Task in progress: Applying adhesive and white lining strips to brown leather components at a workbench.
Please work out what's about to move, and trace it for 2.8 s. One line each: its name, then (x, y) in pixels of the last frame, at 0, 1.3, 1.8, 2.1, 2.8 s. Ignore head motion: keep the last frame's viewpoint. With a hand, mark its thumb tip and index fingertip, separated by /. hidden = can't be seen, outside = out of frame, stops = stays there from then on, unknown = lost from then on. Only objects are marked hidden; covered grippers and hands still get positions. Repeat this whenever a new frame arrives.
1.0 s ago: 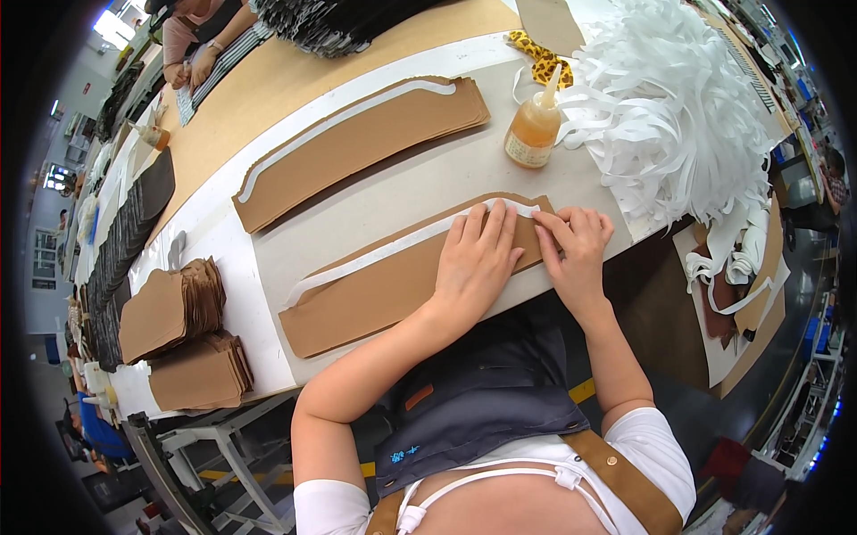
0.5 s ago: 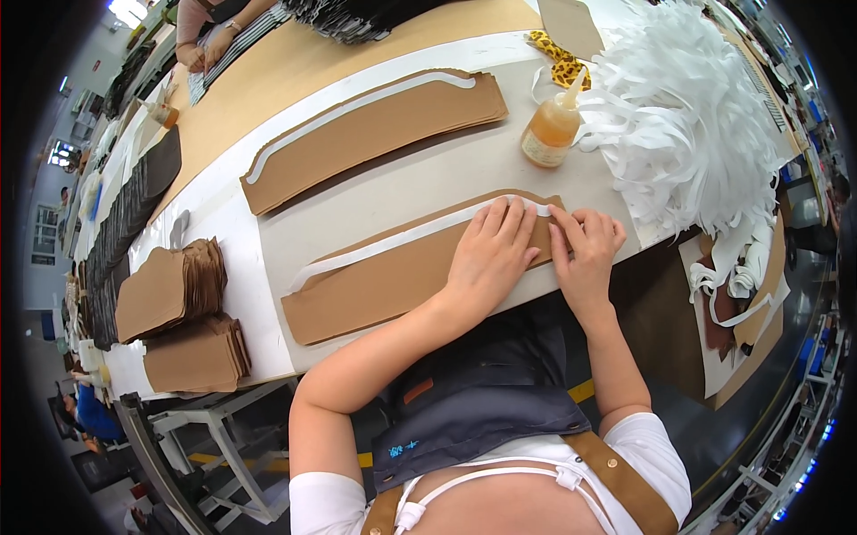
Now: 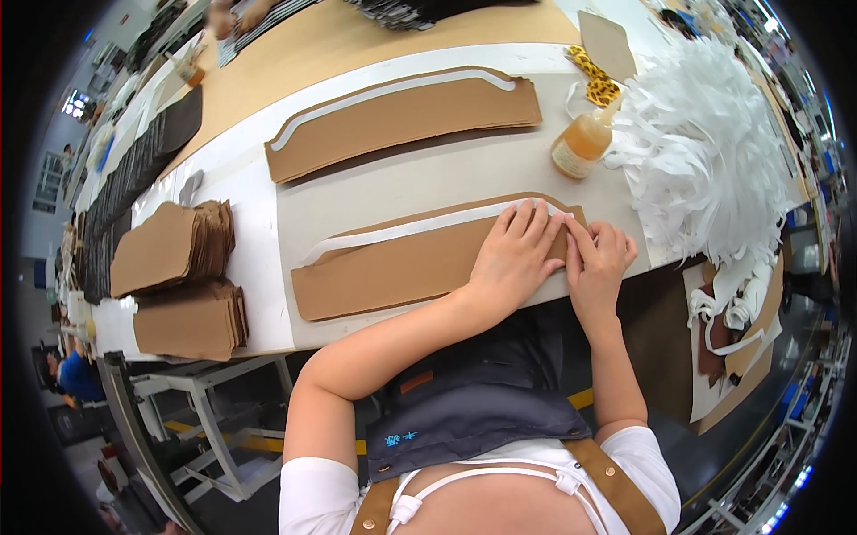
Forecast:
left hand: (557, 263)/(555, 211) (322, 256)/(306, 231) (323, 264)/(306, 239) (320, 263)/(307, 237) (313, 298)/(304, 276)
right hand: (571, 239)/(570, 218) (415, 277)/(396, 248) (380, 284)/(359, 256) (367, 283)/(345, 259) (355, 302)/(331, 275)

